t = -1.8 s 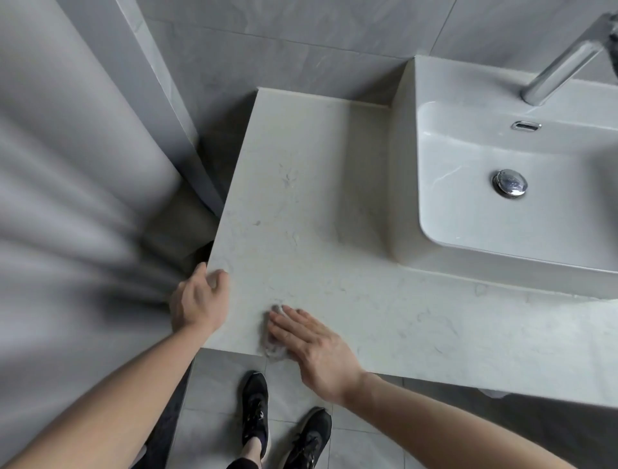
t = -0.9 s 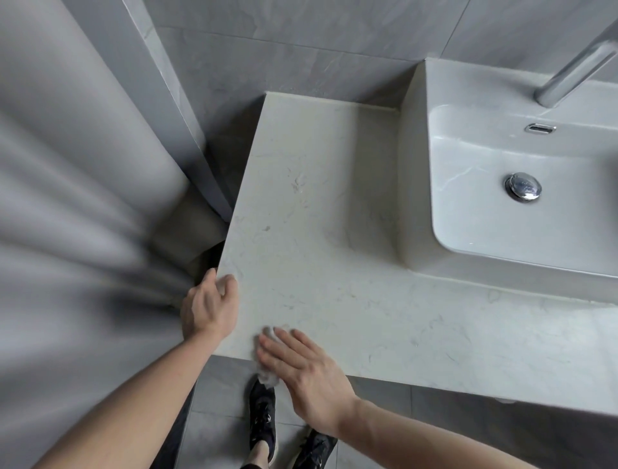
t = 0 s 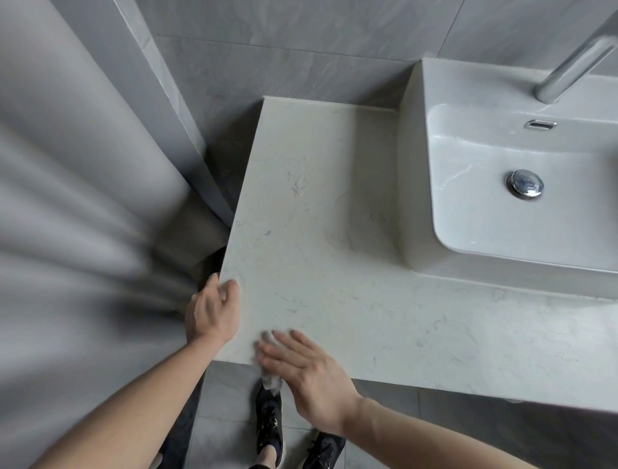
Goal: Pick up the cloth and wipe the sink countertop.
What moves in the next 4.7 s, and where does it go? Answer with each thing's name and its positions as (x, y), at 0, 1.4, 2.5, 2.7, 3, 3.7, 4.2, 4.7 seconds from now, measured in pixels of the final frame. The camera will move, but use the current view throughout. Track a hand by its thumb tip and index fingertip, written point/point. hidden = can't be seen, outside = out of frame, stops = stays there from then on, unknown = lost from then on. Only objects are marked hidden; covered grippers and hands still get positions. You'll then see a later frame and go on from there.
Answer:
small crumpled gray cloth: (269, 362) (256, 212) (264, 235) (260, 233) (240, 335) (364, 263) (264, 327) (351, 219)
left hand: (228, 280)/(224, 289) (219, 283)/(236, 287) (212, 282)/(224, 297) (212, 280)/(225, 297) (210, 280)/(221, 296) (211, 282)/(221, 305) (211, 278)/(220, 302) (236, 231)/(235, 239)
right hand: (291, 374)/(258, 350) (267, 219)/(259, 202) (274, 245)/(265, 225) (269, 247)/(262, 223) (259, 354)/(232, 322) (366, 287)/(364, 257) (290, 341)/(257, 314) (356, 231)/(358, 212)

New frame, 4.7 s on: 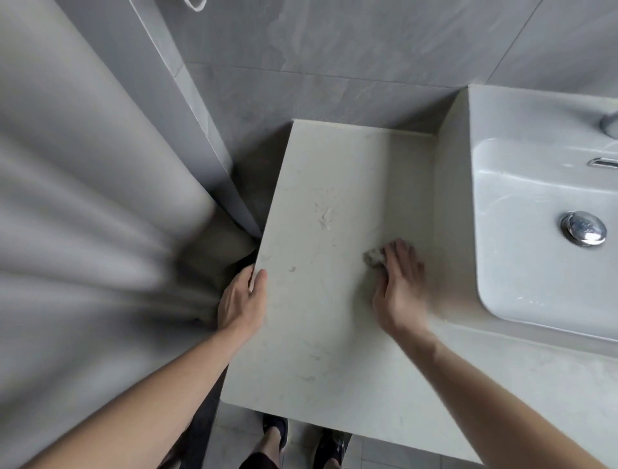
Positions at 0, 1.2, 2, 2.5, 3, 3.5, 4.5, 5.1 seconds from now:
small crumpled gray cloth: (380, 257) (291, 229) (324, 144) (315, 149) (332, 176) (325, 184) (343, 163) (268, 177)
left hand: (261, 269)/(258, 273) (272, 259)/(258, 252) stops
right hand: (386, 271)/(388, 250) (299, 240)/(288, 220) (328, 167)/(328, 146) (323, 157)/(313, 147) (338, 197)/(335, 176) (335, 195)/(325, 183) (350, 174)/(340, 167) (276, 192)/(263, 182)

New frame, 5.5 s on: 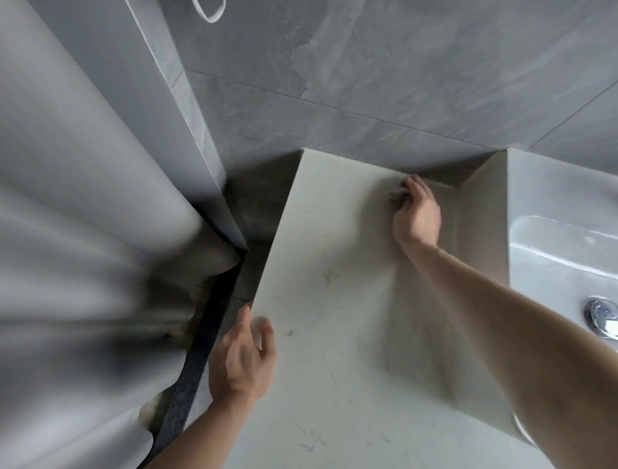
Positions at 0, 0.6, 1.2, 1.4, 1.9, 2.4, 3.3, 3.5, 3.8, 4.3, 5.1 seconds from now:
small crumpled gray cloth: (402, 194) (309, 185) (410, 216) (371, 227) (300, 334) (325, 238) (398, 295) (378, 327) outside (381, 331) outside
left hand: (264, 319)/(250, 304) (265, 319)/(249, 304) (263, 318)/(249, 304) (263, 318)/(249, 305) (261, 319)/(248, 304) (258, 318)/(248, 304) (257, 322)/(252, 318) (257, 320)/(250, 318) (258, 320)/(248, 311) (257, 323)/(250, 325) (223, 407)/(224, 382)
right hand: (407, 198)/(400, 188) (317, 207)/(310, 186) (419, 226)/(404, 217) (374, 257)/(371, 225) (318, 349)/(295, 325) (330, 262)/(325, 232) (409, 310)/(400, 286) (381, 350)/(382, 316) outside (384, 350)/(384, 319) outside

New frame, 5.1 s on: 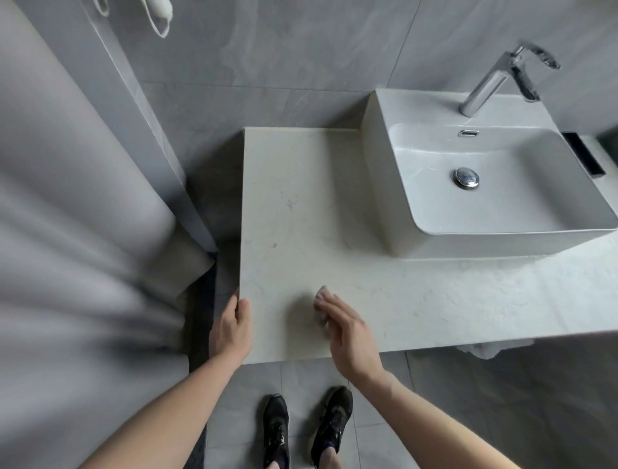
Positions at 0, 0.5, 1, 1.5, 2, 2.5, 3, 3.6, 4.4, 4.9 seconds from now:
small crumpled gray cloth: (323, 308) (280, 275) (354, 331) (299, 301) (397, 307) (356, 237) (347, 140) (332, 187) (339, 196) (377, 283)
left hand: (243, 298)/(238, 293) (244, 313)/(245, 308) (245, 310)/(246, 308) (245, 309)/(242, 307) (243, 307)/(242, 307) (268, 244)/(245, 227) stops
right hand: (336, 317)/(318, 305) (275, 288)/(271, 265) (372, 348)/(350, 323) (311, 319)/(297, 288) (406, 339)/(398, 296) (362, 255)/(356, 227) (357, 157)/(351, 130) (341, 199)/(333, 183) (343, 208)/(340, 189) (395, 293)/(381, 272)

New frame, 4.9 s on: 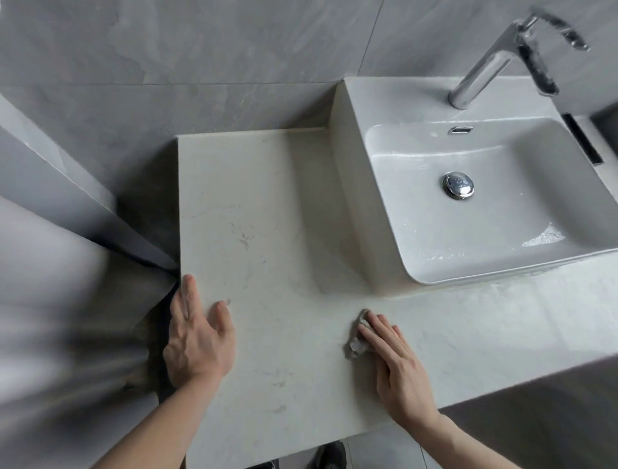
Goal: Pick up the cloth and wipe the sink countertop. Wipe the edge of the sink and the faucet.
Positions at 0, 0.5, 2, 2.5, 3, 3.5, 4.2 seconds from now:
small crumpled gray cloth: (361, 337) (344, 318) (540, 233) (464, 91) (404, 103) (428, 74) (389, 100)
left hand: (220, 305)/(187, 279) (219, 306)/(187, 281) (435, 256)/(415, 231) (383, 196)/(361, 186) (377, 197)/(355, 183) stops
right hand: (383, 349)/(365, 321) (358, 333)/(349, 305) (561, 235)/(542, 224) (482, 100)/(458, 102) (416, 129)/(397, 106) (439, 101)/(422, 75) (411, 119)/(384, 92)

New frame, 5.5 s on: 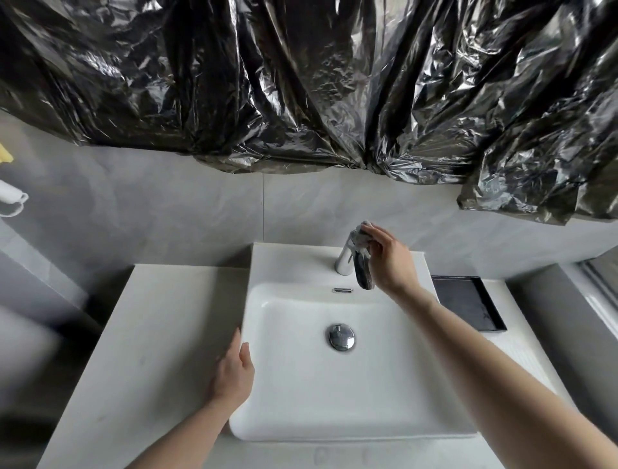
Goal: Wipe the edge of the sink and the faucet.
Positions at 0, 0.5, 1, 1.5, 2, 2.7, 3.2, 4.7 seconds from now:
small crumpled gray cloth: (361, 238) (375, 254) (355, 290) (357, 282) (392, 291) (421, 273) (390, 270) (447, 425)
left hand: (244, 344)/(236, 329) (242, 345)/(236, 330) (239, 345)/(229, 334) (242, 351)/(227, 339) stops
right hand: (377, 241)/(361, 229) (384, 279)/(369, 253) (372, 299)/(352, 281) (370, 288)/(356, 288) (404, 296)/(394, 306) (438, 289)/(424, 266) (402, 283)/(382, 259) (459, 423)/(463, 444)

